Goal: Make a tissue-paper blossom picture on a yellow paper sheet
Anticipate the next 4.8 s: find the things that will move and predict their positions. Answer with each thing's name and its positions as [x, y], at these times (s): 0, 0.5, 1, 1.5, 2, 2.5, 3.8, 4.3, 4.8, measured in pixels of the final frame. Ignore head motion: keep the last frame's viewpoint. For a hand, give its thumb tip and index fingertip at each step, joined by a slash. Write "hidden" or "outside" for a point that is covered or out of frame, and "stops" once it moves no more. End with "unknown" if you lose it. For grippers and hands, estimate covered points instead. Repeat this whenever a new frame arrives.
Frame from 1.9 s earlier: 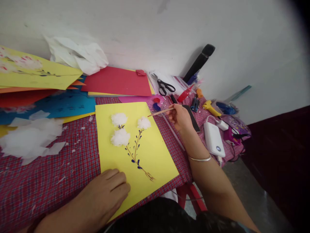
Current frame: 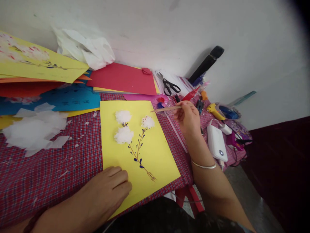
flat wooden stick: [166, 109] [173, 100] [171, 109] [162, 114] [164, 113] [173, 102] [165, 115] stops
left hand: [116, 192]/[123, 201] [124, 188]/[125, 199] [118, 190]/[122, 202] [118, 192]/[123, 202] [119, 191]/[123, 202] [122, 190]/[124, 199] [121, 188]/[124, 201] stops
right hand: [182, 100]/[178, 105] [180, 99]/[176, 100] [183, 99]/[179, 104] [172, 102]/[170, 109] [174, 104]/[172, 109] [184, 99]/[180, 102] [175, 102]/[175, 108] [175, 102]/[175, 108] [174, 104]/[174, 109]

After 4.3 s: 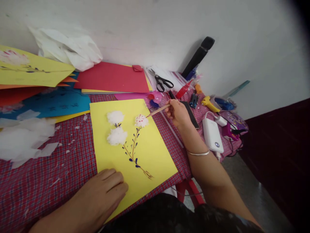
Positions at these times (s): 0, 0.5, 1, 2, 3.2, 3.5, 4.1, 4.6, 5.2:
flat wooden stick: [159, 111] [159, 113] [157, 113] [155, 116] [160, 97] [163, 102] [160, 110] [154, 112] [165, 98]
right hand: [168, 98]/[168, 104] [167, 100]/[167, 105] [165, 98]/[165, 105] [164, 105]/[162, 110] [165, 97]/[162, 97] [173, 93]/[170, 99] [170, 93]/[169, 103] [166, 98]/[163, 105] [176, 94]/[170, 97]

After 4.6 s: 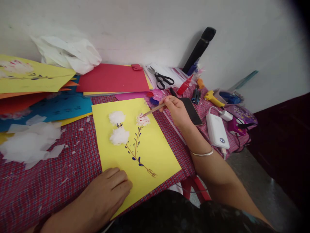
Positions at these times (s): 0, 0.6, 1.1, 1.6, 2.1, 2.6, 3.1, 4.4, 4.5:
flat wooden stick: [155, 110] [165, 96] [158, 96] [132, 109] [126, 110] [128, 110] [132, 106] [151, 100] [138, 107]
left hand: [124, 187]/[126, 199] [124, 187]/[127, 199] [124, 187]/[126, 198] [129, 188]/[126, 197] [128, 187]/[126, 195] [128, 208]/[123, 208] [131, 204]/[125, 207] [126, 208]/[121, 208] [126, 208]/[121, 208]
right hand: [166, 95]/[163, 103] [176, 90]/[170, 94] [165, 93]/[162, 95] [145, 96]/[144, 102] [137, 101]/[137, 104] [140, 102]/[140, 105] [146, 98]/[145, 100] [162, 92]/[160, 96] [152, 99]/[149, 102]

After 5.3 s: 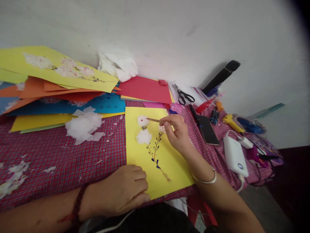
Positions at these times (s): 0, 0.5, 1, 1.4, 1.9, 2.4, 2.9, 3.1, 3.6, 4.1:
flat wooden stick: [156, 120] [159, 123] [154, 122] [153, 122] [153, 121] [154, 116] [152, 119] [158, 116] [157, 117] [151, 128]
right hand: [165, 122]/[161, 122] [169, 118]/[165, 121] [166, 116]/[162, 119] [163, 118]/[159, 120] [166, 115]/[162, 122] [164, 116]/[160, 119] [163, 115]/[160, 121] [170, 112]/[165, 119] [172, 112]/[167, 117] [149, 134]/[151, 137]

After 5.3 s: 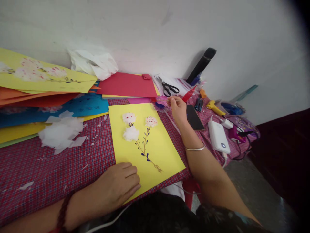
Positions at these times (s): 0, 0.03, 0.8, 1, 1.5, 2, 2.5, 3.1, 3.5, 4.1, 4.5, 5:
flat wooden stick: [164, 98] [164, 98] [162, 100] [160, 101] [142, 123] [137, 123] [146, 119] [149, 120] [149, 119] [146, 124] [147, 122] [140, 129]
right hand: [171, 96]/[168, 100] [170, 97]/[168, 100] [170, 97]/[167, 99] [174, 95]/[170, 99] [152, 107]/[149, 115] [147, 111]/[147, 115] [154, 105]/[155, 110] [155, 104]/[156, 111] [155, 103]/[157, 110] [152, 106]/[154, 114] [153, 105]/[154, 113] [148, 111]/[148, 119]

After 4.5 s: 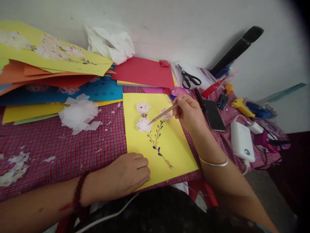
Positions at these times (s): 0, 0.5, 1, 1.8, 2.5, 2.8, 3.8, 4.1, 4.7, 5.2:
flat wooden stick: [163, 114] [155, 121] [151, 118] [180, 91] [168, 105] [158, 116] stops
right hand: [174, 95]/[172, 105] [168, 102]/[166, 111] [165, 103]/[163, 109] [186, 91]/[182, 91] [183, 92]/[180, 97] [173, 96]/[171, 105] stops

